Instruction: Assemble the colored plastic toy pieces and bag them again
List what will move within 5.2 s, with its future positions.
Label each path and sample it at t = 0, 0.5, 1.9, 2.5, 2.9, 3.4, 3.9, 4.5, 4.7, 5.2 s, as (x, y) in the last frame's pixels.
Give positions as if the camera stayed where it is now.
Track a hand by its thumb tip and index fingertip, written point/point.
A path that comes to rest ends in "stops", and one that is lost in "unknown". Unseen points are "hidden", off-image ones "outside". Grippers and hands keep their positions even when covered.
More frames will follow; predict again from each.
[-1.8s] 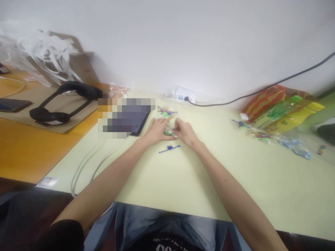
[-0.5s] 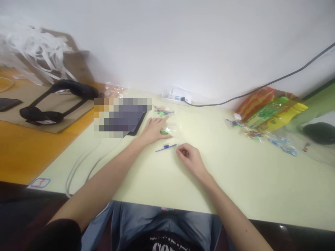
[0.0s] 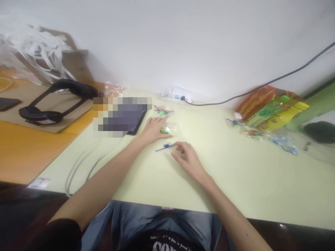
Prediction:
clear bag of toy pieces: (168, 130) (168, 130) (167, 130) (167, 130) (169, 131) (169, 131) (174, 132) (174, 135) (175, 134) (177, 139)
blue toy stick with disc: (166, 146) (159, 148) (185, 132) (177, 130) (169, 127) hidden hidden hidden hidden hidden
left hand: (171, 136)/(170, 117) (172, 136)/(170, 117) (172, 138)/(171, 117) (172, 137)/(169, 117) (174, 140)/(173, 118) (175, 136)/(172, 118) (181, 139)/(175, 118) (172, 127)/(172, 123) (173, 126)/(173, 123) (177, 127)/(176, 118)
right hand: (174, 153)/(174, 145) (168, 153)/(166, 149) (196, 136)/(193, 137) (186, 135)/(184, 135) (179, 129)/(177, 130) (181, 130)/(180, 128) (185, 136)/(185, 138) (193, 127)/(193, 129) (189, 129)/(196, 123) (193, 129)/(199, 120)

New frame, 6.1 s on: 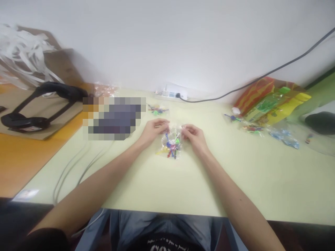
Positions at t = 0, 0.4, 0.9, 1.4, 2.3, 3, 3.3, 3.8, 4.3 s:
clear bag of toy pieces: (172, 144) (173, 144) (172, 145) (172, 147) (179, 132) (158, 120) (154, 116) (154, 120) (154, 120)
left hand: (170, 126)/(169, 124) (170, 125)/(168, 125) (166, 127)/(169, 128) (173, 130)/(169, 121) (176, 133)/(178, 124) (164, 128)/(170, 126) (162, 123)/(169, 120) (168, 132)/(174, 123) (169, 131)/(174, 124)
right hand: (182, 130)/(182, 128) (187, 131)/(186, 126) (189, 131)/(185, 131) (184, 131)/(186, 126) (192, 129)/(193, 131) (205, 129)/(206, 130) (241, 138)/(249, 130) (245, 139)/(255, 133) unknown

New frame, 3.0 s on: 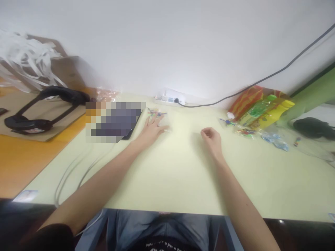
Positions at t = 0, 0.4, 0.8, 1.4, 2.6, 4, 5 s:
clear plastic toy bag: (246, 132) (246, 132) (248, 133) hidden (175, 135) (174, 142) (176, 141)
left hand: (163, 130)/(169, 129) (162, 126)/(168, 123) (167, 135)/(173, 126) (168, 134)/(173, 127) (179, 143)/(175, 119) (176, 146)/(179, 131) (176, 147)/(179, 130)
right hand: (202, 132)/(203, 132) (236, 141)/(243, 133) (240, 142)/(249, 136) unknown

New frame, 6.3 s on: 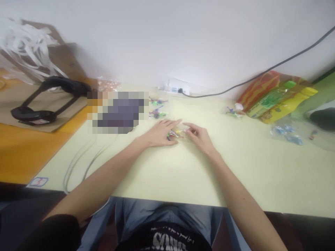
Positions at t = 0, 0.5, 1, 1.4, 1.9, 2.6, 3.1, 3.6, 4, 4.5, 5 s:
clear plastic toy bag: (178, 132) (182, 134) (187, 136) (181, 129) (150, 112) (170, 118) (169, 113) (157, 122) stops
blue toy stick: hidden hidden hidden (184, 137) (184, 137) (184, 137) (184, 137) (187, 136) (181, 135) (184, 133) (178, 126)
small blue toy disc: hidden hidden hidden (185, 136) (185, 136) (185, 136) (185, 136) (184, 135) (178, 133) (181, 134) (177, 129)
bunch of colored toy sticks: hidden hidden (188, 138) (200, 142) (197, 144) (199, 141) (198, 140) (195, 143) (204, 146) (212, 146) (215, 146)
black toy stick with disc: hidden hidden hidden hidden hidden hidden hidden hidden (199, 142) (208, 139) (208, 139)
left hand: (177, 143)/(183, 121) (180, 139)/(184, 120) (175, 138)/(188, 124) (174, 137)/(188, 124) (145, 119)/(158, 100) (171, 125)/(170, 109) (170, 119)/(170, 104) (185, 139)/(189, 132) (178, 135)/(180, 133) (181, 136)/(181, 134) (180, 133)/(178, 129)
right hand: (185, 131)/(183, 126) (196, 136)/(198, 127) (208, 133)/(207, 131) (199, 143)/(199, 130) (191, 149)/(191, 134) (194, 146)/(195, 131) (194, 146)/(196, 130) (192, 149)/(190, 135) (204, 151)/(199, 147) (202, 149)/(206, 137) (179, 135)/(179, 135)

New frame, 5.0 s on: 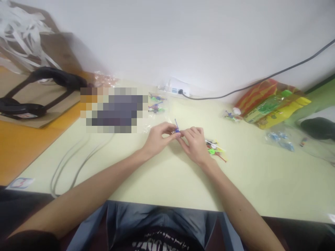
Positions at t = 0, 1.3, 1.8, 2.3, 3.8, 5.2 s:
left hand: (181, 136)/(178, 131) (182, 139)/(180, 138) (183, 139)/(179, 139) (183, 139)/(179, 139) (182, 139)/(181, 137) (181, 140)/(178, 140)
right hand: (178, 137)/(179, 137) (183, 140)/(185, 147) stops

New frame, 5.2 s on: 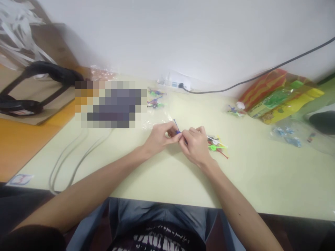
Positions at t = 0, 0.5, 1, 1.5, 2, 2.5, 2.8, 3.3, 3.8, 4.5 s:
blue toy stick: (178, 128) (190, 129) (187, 135) (175, 141) stops
small blue toy disc: (177, 132) (177, 133) (174, 134) (171, 137) (170, 139) hidden hidden hidden (169, 138) hidden
black toy stick with disc: (212, 139) (212, 139) (212, 139) (210, 140) (208, 140) (212, 135) (219, 133) (229, 123) (239, 111) (217, 126)
left hand: (181, 136)/(178, 136) (180, 137)/(178, 134) (177, 141)/(176, 134) (175, 147)/(177, 136) (176, 145)/(178, 141) (175, 145)/(177, 143) (176, 141)/(179, 137) (176, 135)/(179, 133) (175, 131)/(179, 130) (178, 134)/(185, 125)
right hand: (181, 136)/(183, 143) (192, 133)/(194, 141) (188, 139)/(189, 147) (194, 138)/(200, 148) (213, 136)/(208, 137) (215, 133)/(213, 134) (220, 131)/(218, 132) (233, 125)/(231, 121) (244, 114)/(245, 111) (219, 124)/(217, 125)

